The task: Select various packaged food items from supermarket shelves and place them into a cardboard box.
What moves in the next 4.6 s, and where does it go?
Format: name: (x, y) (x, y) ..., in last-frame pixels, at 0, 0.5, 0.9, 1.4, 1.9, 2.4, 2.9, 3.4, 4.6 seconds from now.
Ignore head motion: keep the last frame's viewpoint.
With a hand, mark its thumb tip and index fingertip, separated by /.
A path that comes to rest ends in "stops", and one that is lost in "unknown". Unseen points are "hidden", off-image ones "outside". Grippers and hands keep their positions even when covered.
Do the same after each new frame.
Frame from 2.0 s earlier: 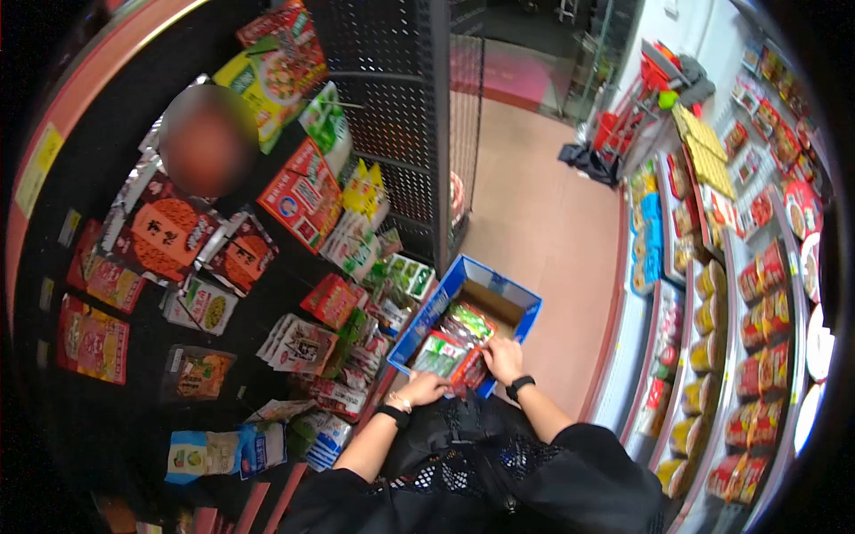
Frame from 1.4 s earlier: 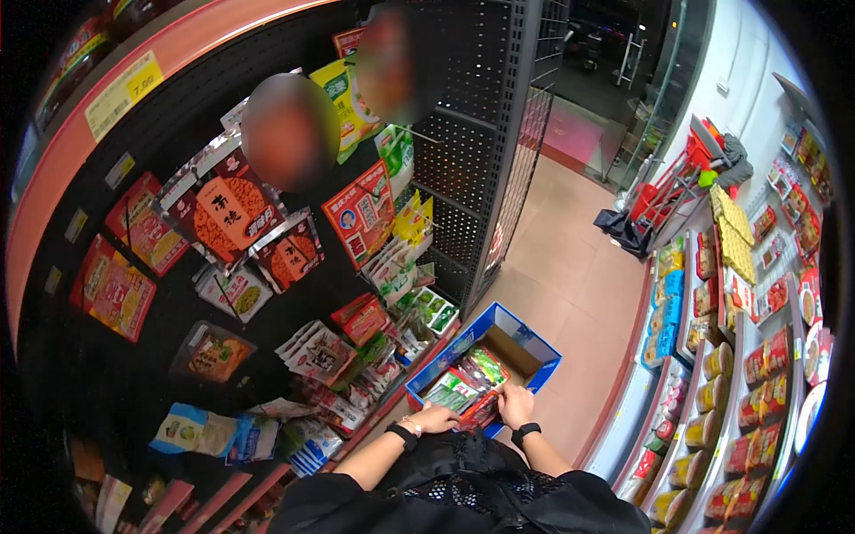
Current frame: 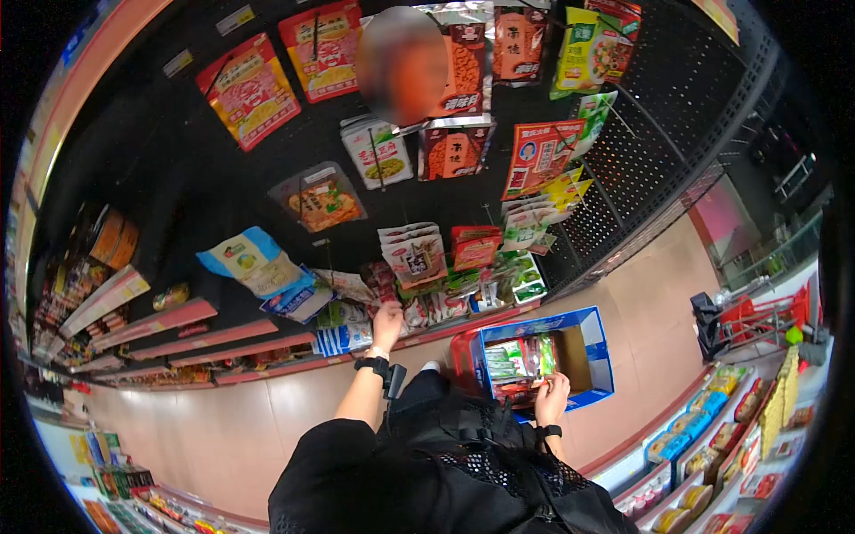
first bunch of white and brown seasoning packets: (418, 260) (424, 255) (421, 256) (420, 289) (449, 302) (544, 343) (591, 395) (580, 387) (539, 383)
left hand: (399, 310)/(398, 301) (409, 261)/(397, 240) (409, 252)/(405, 249) (413, 271)/(408, 271) (436, 287)/(429, 285) (523, 326)/(517, 323) (573, 386)/(573, 382) (563, 376)/(562, 374) (526, 367)/(522, 363)
right hand: (549, 382)/(551, 375) (554, 384)/(556, 380) (553, 383)/(555, 379) (553, 384)/(558, 378) (561, 380)/(563, 380) (553, 394)/(553, 395) (560, 413)/(581, 402) (545, 413)/(570, 395) (544, 403)/(561, 386)

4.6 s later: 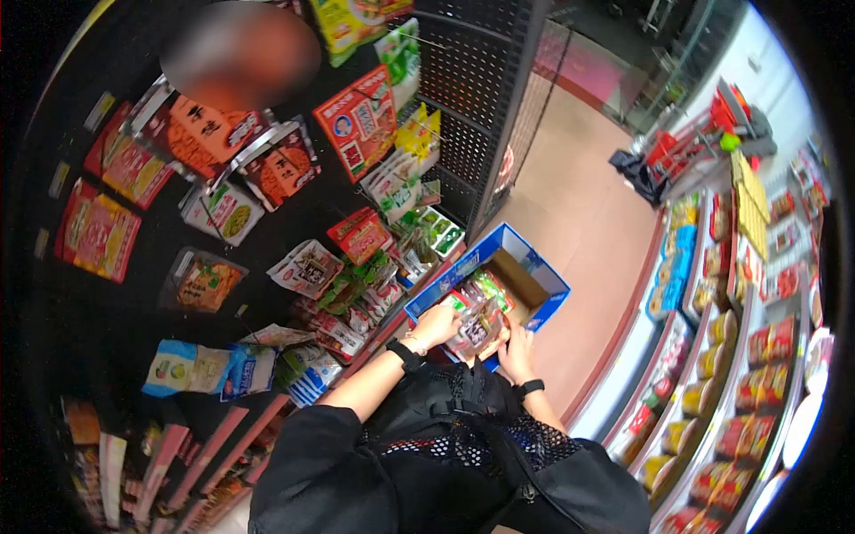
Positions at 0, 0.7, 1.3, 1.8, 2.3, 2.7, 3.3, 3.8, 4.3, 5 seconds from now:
first bunch of white and brown seasoning packets: (477, 330) (453, 302) stops
second bunch of white and brown seasoning packets: (307, 268) (312, 266) (329, 302) (412, 288) (474, 327) (473, 322) (480, 320) stops
bunch of red seasoning packets: (362, 235) (362, 235) (362, 235) (362, 235) (362, 235) (362, 235) (360, 234) (370, 237) (387, 258) (461, 316)
left hand: (462, 318)/(458, 317) (306, 277)/(283, 258) (317, 296)/(313, 295) (388, 293)/(384, 292) (454, 328)/(449, 328) (439, 321)/(440, 303) (357, 247)/(339, 229) (361, 229)/(361, 233) (376, 247)/(373, 248) (447, 311)/(448, 308)
right hand: (505, 339)/(511, 315) (504, 336)/(505, 321) (509, 339)/(509, 326) (510, 340)/(510, 327) (508, 340)/(506, 335) (505, 342)/(504, 339) stops

